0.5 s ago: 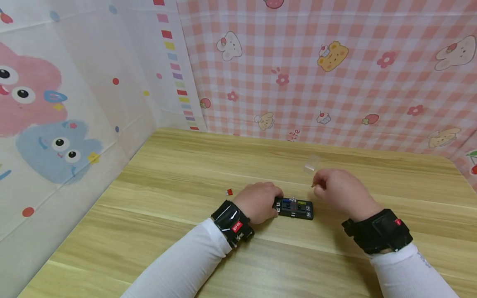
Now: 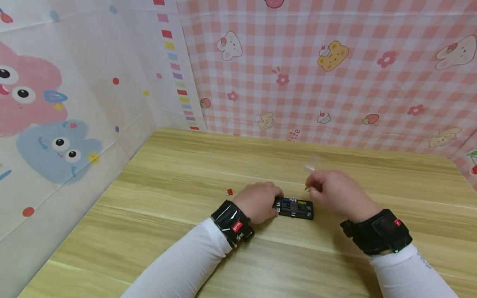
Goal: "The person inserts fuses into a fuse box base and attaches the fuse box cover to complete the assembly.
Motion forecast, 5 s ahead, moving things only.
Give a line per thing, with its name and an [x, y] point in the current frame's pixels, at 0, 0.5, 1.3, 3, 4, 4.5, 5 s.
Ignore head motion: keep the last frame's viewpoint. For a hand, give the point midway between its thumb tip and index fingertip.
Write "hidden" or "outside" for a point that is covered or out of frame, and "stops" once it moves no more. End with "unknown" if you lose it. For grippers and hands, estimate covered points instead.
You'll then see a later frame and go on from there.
orange blade fuse: [306, 189] [300, 193] [291, 200] hidden hidden hidden hidden
right hand: [304, 187] [298, 191] [289, 199] [284, 205] stops

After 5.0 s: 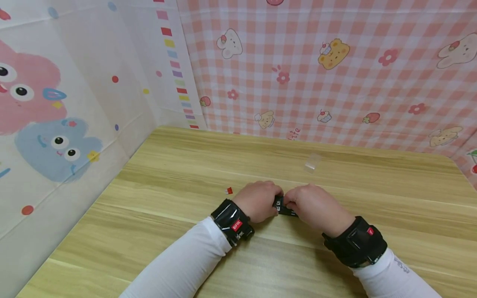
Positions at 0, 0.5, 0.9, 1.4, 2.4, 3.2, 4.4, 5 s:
right hand: [282, 205] [282, 205] [282, 205] [282, 205] [283, 206] [284, 203] [305, 207] [306, 209]

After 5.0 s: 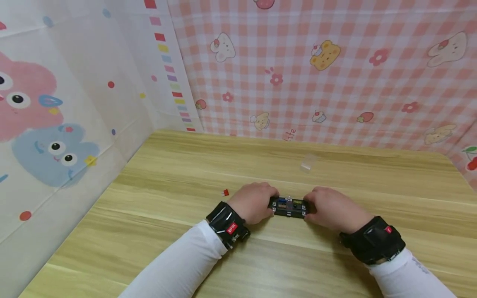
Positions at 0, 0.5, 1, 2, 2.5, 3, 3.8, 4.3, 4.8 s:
red blade fuse: [226, 192] [226, 192] [226, 192] [227, 193] [227, 192] hidden hidden [238, 191] [253, 191]
left hand: [274, 202] [245, 185] [228, 186] [228, 190] [227, 191] [226, 191] [228, 190] [236, 188] [253, 189]

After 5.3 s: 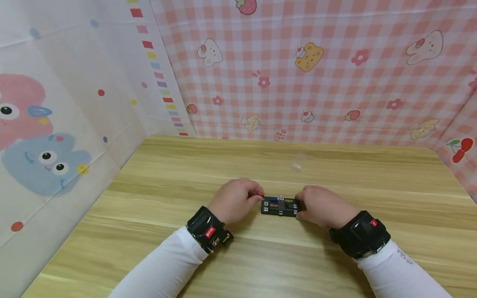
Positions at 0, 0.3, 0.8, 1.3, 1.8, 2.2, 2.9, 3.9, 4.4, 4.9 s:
red blade fuse: [262, 197] [271, 197] [284, 201] [289, 204] hidden hidden hidden hidden hidden hidden
left hand: [261, 195] [269, 196] [281, 199] [287, 201] stops

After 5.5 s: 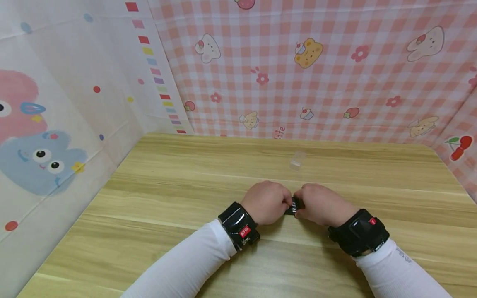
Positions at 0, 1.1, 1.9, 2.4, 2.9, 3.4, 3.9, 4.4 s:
left hand: [286, 203] [285, 204] [266, 191] [263, 190] [262, 199] stops
right hand: [293, 210] [293, 210] [292, 208] [292, 209] [291, 209] [291, 209] [291, 208] [296, 189]

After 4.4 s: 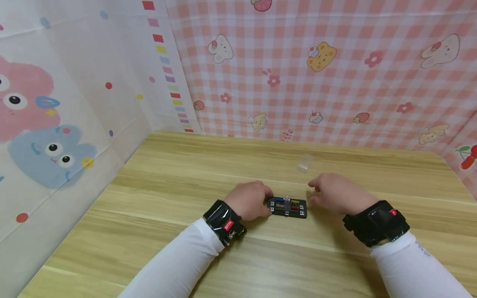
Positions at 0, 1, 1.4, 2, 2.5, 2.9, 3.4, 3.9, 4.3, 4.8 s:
right hand: [304, 191] [304, 155] [303, 157] [300, 161] [302, 164] [306, 165] [305, 160] [304, 152] [302, 152] [300, 154]

